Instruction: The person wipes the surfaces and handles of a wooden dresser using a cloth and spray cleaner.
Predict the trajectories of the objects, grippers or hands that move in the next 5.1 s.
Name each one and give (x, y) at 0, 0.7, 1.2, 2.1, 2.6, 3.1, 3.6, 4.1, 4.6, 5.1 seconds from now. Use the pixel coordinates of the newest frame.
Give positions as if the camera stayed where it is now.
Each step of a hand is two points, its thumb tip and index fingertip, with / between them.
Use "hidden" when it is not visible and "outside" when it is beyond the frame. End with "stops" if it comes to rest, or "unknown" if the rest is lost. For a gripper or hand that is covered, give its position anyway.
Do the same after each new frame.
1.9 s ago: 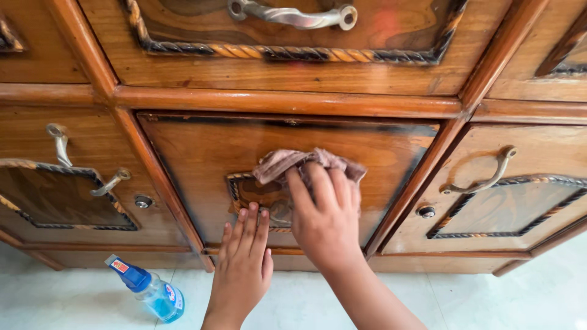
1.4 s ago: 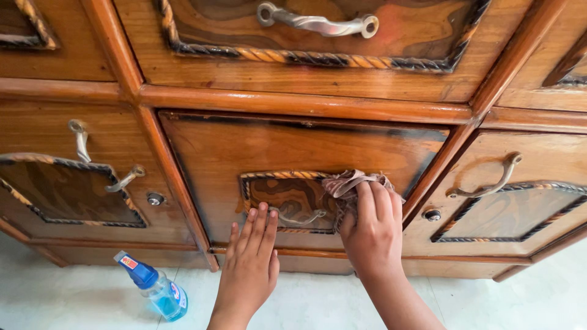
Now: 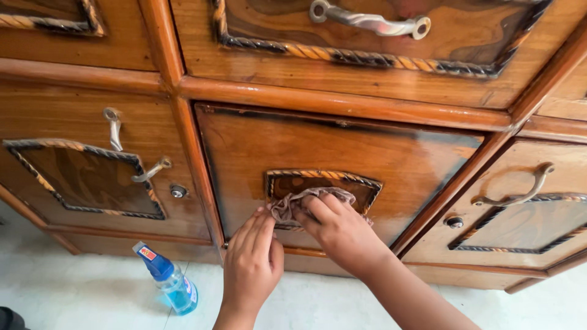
brown patterned cloth: (310, 204) (333, 210) (330, 216) (365, 225) (313, 229) (331, 230) (344, 227) (307, 229) (385, 228) (380, 208)
left hand: (270, 235)/(271, 215) (274, 227)/(274, 203) (275, 234)/(274, 209) (272, 225)/(273, 203) (268, 228)/(273, 203) (264, 226)/(272, 205) (265, 227)/(274, 202) (265, 227)/(271, 205) stops
right hand: (316, 234)/(297, 212) (333, 242)/(317, 215) (328, 248)/(317, 222) (354, 257)/(342, 235) (308, 255)/(296, 231) (326, 257)/(313, 234) (333, 247)/(322, 229) (301, 253)/(288, 232) (380, 253)/(366, 235) (372, 233)/(370, 205)

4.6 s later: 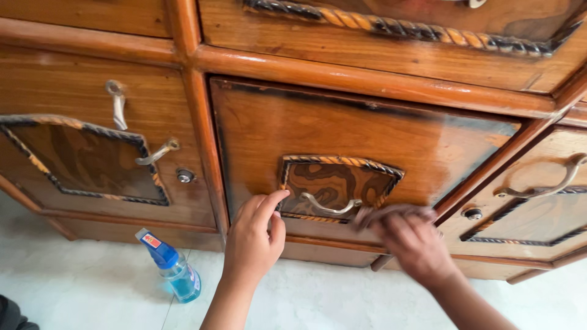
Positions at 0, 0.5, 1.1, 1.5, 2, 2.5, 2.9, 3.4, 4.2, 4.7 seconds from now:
brown patterned cloth: (394, 217) (391, 197) (385, 142) (500, 147) (446, 139) (570, 99) (344, 86) (246, 89) (275, 222) (301, 241)
left hand: (275, 213)/(284, 193) (274, 215)/(283, 193) (275, 219)/(281, 196) (275, 221)/(281, 195) (276, 220)/(280, 196) (275, 223)/(279, 198) (275, 222)/(279, 196) (233, 202)/(234, 182) (193, 198)/(187, 180) (201, 196)/(190, 176)
right hand: (388, 242)/(375, 224) (382, 222)/(381, 193) (378, 162)/(360, 126) (475, 170)/(485, 124) (431, 168)/(436, 121) (510, 142)/(536, 92) (334, 128)/(320, 70) (228, 136)/(206, 89) (248, 251)/(239, 232) (292, 260)/(279, 237)

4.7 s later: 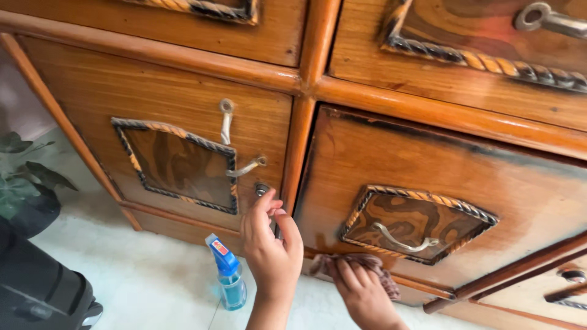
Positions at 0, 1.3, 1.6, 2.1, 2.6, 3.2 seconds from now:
brown patterned cloth: (356, 270) (325, 273) (367, 286) (317, 254) (343, 265) (449, 295)
left hand: (277, 211)/(271, 191) (286, 201)/(273, 188) stops
right hand: (344, 288)/(333, 261) (309, 290)/(297, 279) (356, 299)/(341, 282) (291, 271)/(287, 251) (335, 280)/(329, 254) (440, 308)/(431, 283)

